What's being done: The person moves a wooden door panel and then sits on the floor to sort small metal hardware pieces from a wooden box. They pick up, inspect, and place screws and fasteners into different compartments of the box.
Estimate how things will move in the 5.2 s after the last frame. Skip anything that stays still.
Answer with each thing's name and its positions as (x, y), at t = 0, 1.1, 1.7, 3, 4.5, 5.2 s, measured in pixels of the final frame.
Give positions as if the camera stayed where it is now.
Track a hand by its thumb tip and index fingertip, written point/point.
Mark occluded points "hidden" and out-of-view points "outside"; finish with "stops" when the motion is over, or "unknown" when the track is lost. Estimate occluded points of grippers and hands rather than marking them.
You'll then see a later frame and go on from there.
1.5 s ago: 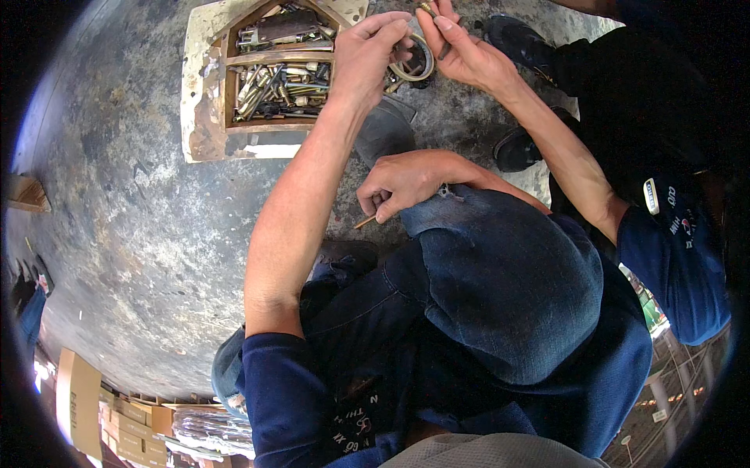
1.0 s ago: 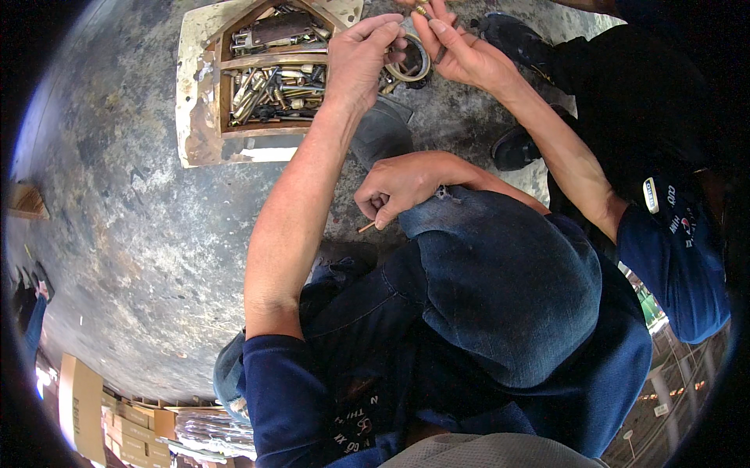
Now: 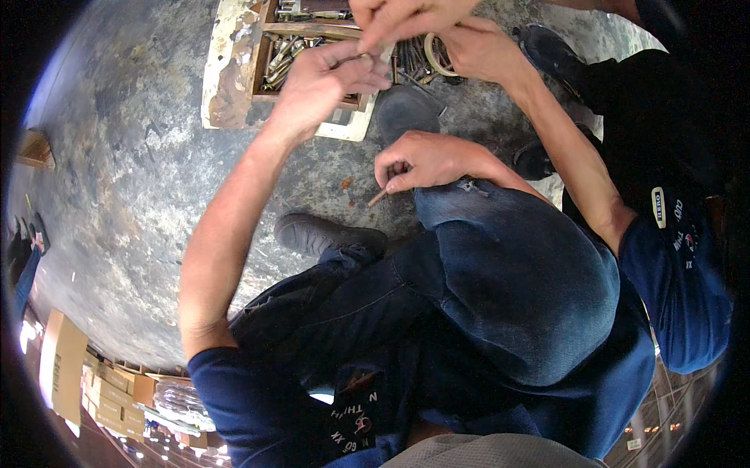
thin brass bolt: (377, 198) (337, 126) (348, 115) (351, 147) (357, 150) (358, 153)
brass threaded insert: (364, 56) (322, 122) hidden hidden hidden hidden
left hand: (368, 62)/(377, 56) (318, 124)/(325, 123) (274, 93)/(281, 89) outside outside (366, 5)/(362, 6)
right hand: (392, 192)/(387, 184) (349, 134)/(344, 124) (361, 118)/(357, 112) (366, 150)/(367, 144) (373, 151)/(373, 145) (374, 154)/(377, 149)

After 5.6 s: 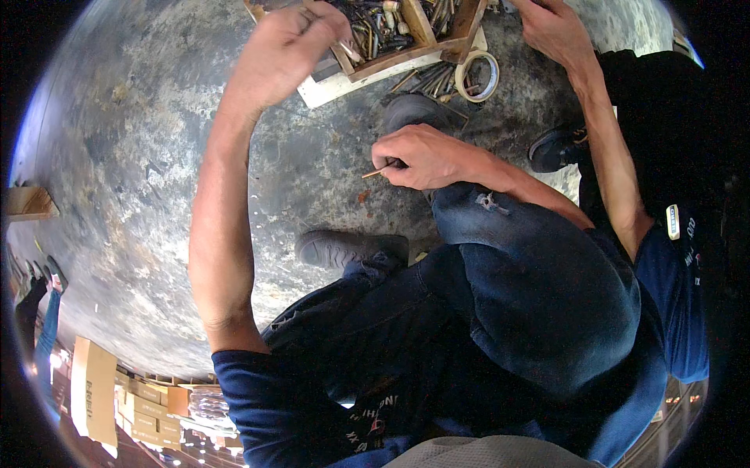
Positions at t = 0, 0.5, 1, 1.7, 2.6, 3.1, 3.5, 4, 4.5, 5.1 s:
thin brass bolt: (374, 173) (371, 175) (373, 170) hidden hidden (456, 45) (456, 69) (445, 99) (347, 169) (345, 179)
brass threaded insert: hidden hidden hidden hidden hidden hidden hidden (358, 65) (261, 167) (263, 177)
brass threaded insert: hidden hidden hidden hidden hidden (403, 29) (406, 52) (389, 62) (279, 151) (279, 173)
left hand: (330, 17)/(334, 21) outside/(320, 16) outside/(304, 8) outside/(328, 15) outside outside (336, 28)/(339, 18) (365, 79)/(376, 39) (267, 175)/(253, 130) (264, 187)/(252, 145)
right hand: (389, 172)/(391, 166) (387, 171)/(391, 166) (389, 170)/(389, 165) (371, 55)/(372, 42) (370, 41)/(371, 39) (405, 33)/(408, 30) (415, 51)/(394, 51) (397, 69)/(388, 55) (285, 162)/(268, 141) (286, 179)/(268, 165)

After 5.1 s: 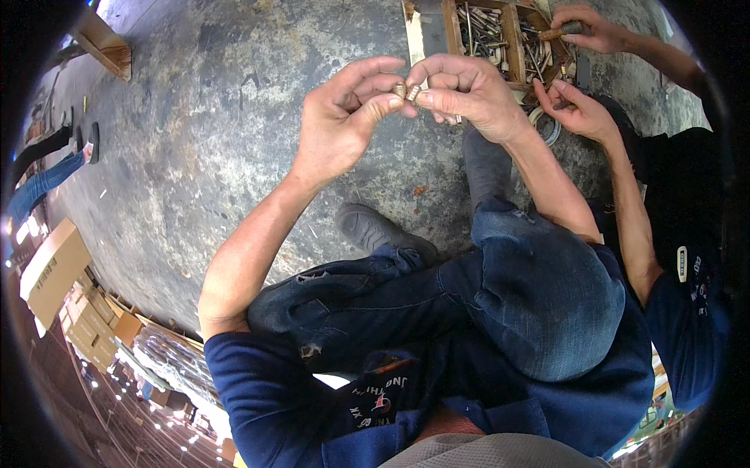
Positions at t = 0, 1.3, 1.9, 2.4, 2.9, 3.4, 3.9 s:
thin brass bolt: (456, 118) (541, 100) (537, 64) (529, 71) (514, 78) (499, 82) (506, 84)
brass threaded insert: (400, 90) (519, 69) (525, 53) hidden hidden hidden (500, 78)
left hand: (400, 94)/(403, 68) (514, 75)/(528, 64) (520, 55)/(530, 48) (518, 64)/(514, 62) (505, 64)/(495, 84) (492, 82)/(494, 79) (511, 69)/(511, 64)
right hand: (419, 96)/(406, 86) (527, 73)/(514, 69) (540, 73)/(539, 65) (536, 77)/(539, 72) (519, 84)/(524, 81) (511, 86)/(507, 88) (513, 83)/(507, 87)

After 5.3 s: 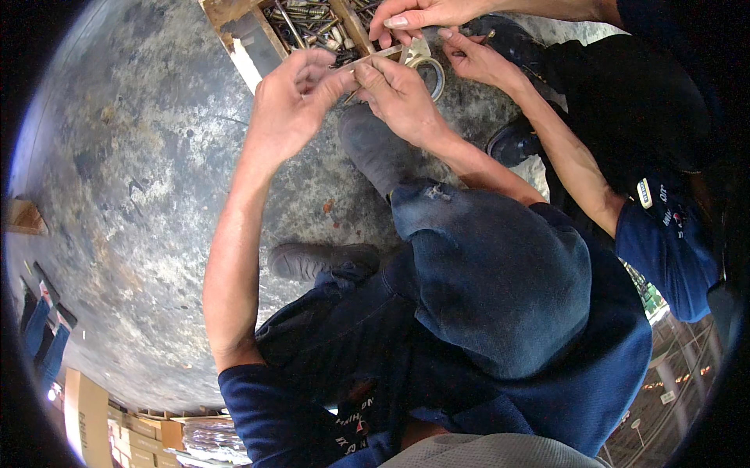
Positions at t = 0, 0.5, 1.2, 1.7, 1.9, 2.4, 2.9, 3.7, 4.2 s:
thin brass bolt: hidden (349, 78) (351, 71) (356, 78) (351, 73) (357, 83) (362, 87) (386, 92) hidden
left hand: (340, 83)/(336, 57) (338, 83)/(340, 70) (334, 78)/(338, 65) (331, 79)/(336, 64) (327, 75)/(329, 61) (342, 73)/(337, 71) (358, 67)/(348, 81) (359, 74)/(351, 80) (439, 39)/(439, 38)
right hand: (355, 69)/(353, 90) (357, 68)/(351, 89) (368, 51)/(353, 76) (356, 70)/(342, 84) (374, 46)/(356, 63) (358, 87)/(356, 101) (369, 85)/(363, 101) (384, 98)/(380, 92) (391, 123)/(382, 125)

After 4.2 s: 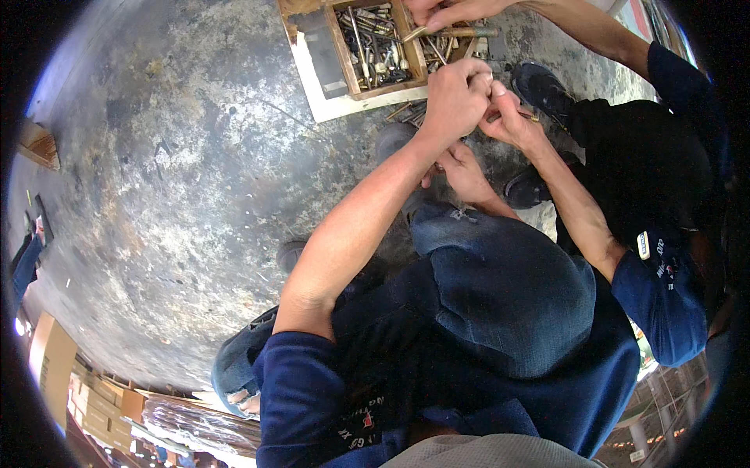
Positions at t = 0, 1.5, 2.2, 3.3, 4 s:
roll of masking tape: (469, 110) (469, 110) (469, 110) (438, 64) (381, 60)
bunch of long dark screws: (408, 115) (408, 115) hidden hidden (445, 115)
left hand: (488, 78)/(487, 77) (484, 110)/(490, 92) (448, 86)/(446, 75) (422, 133)/(420, 114) (428, 128)/(425, 113)
right hand: (427, 146)/(418, 146) (473, 106)/(465, 104) (437, 139)/(433, 139) (419, 91)/(434, 78) (460, 112)/(471, 90)

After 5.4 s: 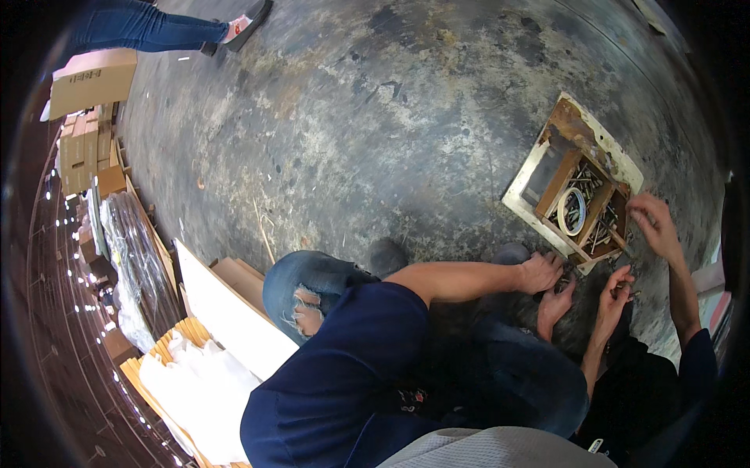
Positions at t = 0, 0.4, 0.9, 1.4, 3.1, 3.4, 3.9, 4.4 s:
left hand: (548, 280)/(551, 269) (553, 286)/(566, 265) (550, 279)/(559, 264) (548, 277)/(560, 267) (551, 161)/(547, 150) (541, 167)/(539, 161) (555, 183)/(543, 183) (557, 188)/(545, 182)
right hand: (633, 218)/(630, 206) (628, 299)/(632, 287) (559, 300)/(571, 295) (544, 298)/(550, 296) (534, 273)/(542, 271) (537, 270)/(547, 269) (581, 222)/(593, 222) (569, 274)/(570, 273)

